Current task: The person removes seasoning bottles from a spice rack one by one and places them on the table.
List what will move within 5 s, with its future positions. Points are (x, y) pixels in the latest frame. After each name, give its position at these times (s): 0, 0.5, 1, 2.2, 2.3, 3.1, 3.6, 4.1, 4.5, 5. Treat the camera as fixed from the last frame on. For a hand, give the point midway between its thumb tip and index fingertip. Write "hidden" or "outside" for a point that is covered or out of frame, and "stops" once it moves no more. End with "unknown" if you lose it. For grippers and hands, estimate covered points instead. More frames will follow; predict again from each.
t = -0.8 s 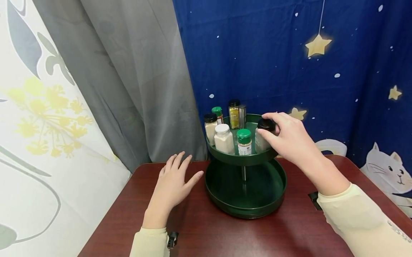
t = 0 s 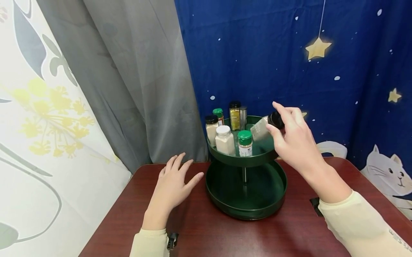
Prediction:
wide black-lidded jar of gray seasoning: (265, 126) (277, 125) (297, 150) (306, 223) (307, 225) (310, 231) (316, 235) (317, 236) stops
right hand: (267, 114) (281, 121) (304, 147) (301, 213) (303, 214) (305, 220) (311, 223) (306, 220) (300, 213) (296, 212)

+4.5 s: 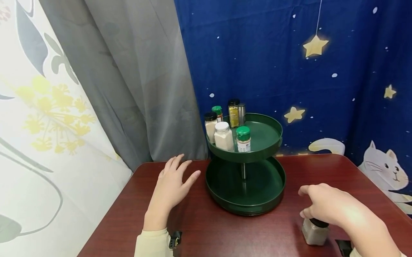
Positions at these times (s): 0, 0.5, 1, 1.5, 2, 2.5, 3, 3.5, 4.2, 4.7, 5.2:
right hand: (297, 208) (293, 207) (292, 209) (291, 209) (287, 210) (284, 211) (283, 212) (282, 210) (261, 142) (237, 130) (235, 135)

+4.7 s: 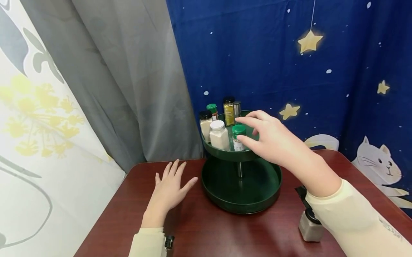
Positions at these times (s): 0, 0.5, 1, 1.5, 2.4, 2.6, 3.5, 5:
green-capped shaker of pale seasoning: (239, 138) (239, 138) (241, 138) (243, 134) (266, 183) (274, 198) (284, 221) (280, 225)
right hand: (233, 129) (231, 134) (234, 133) (240, 127) (269, 180) (268, 195) (281, 216) (273, 220)

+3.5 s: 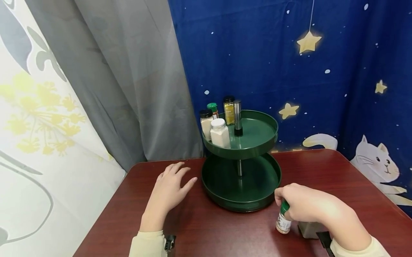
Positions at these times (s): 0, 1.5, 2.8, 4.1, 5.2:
left hand: (189, 175) (188, 176) (186, 176) (183, 165) (188, 163)
right hand: (281, 213) (273, 217) (274, 218) (249, 172) (209, 122)

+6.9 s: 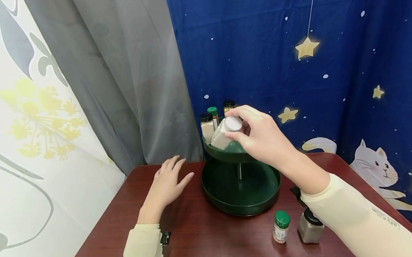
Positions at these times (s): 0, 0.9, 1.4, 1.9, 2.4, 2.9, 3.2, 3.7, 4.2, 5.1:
white-capped square seasoning bottle: (225, 133) (227, 186) (232, 212) (246, 224) (251, 228) stops
right hand: (222, 126) (221, 183) (225, 207) (238, 223) (243, 225) (244, 226) (244, 226) (244, 219) (239, 204) (228, 155)

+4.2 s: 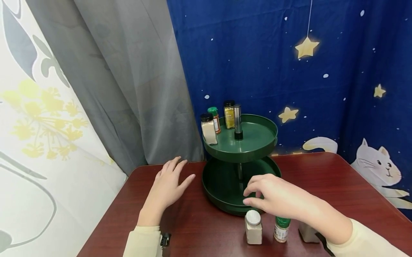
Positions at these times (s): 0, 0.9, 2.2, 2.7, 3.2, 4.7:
black-capped square bottle of beige seasoning: (209, 129) (209, 129) (216, 136) (238, 139) (256, 138) (256, 140)
left hand: (186, 169) (186, 160) (185, 163) (186, 164) (186, 165) (189, 160)
right hand: (240, 204) (229, 155) (254, 143) (262, 126) (258, 125) (247, 126)

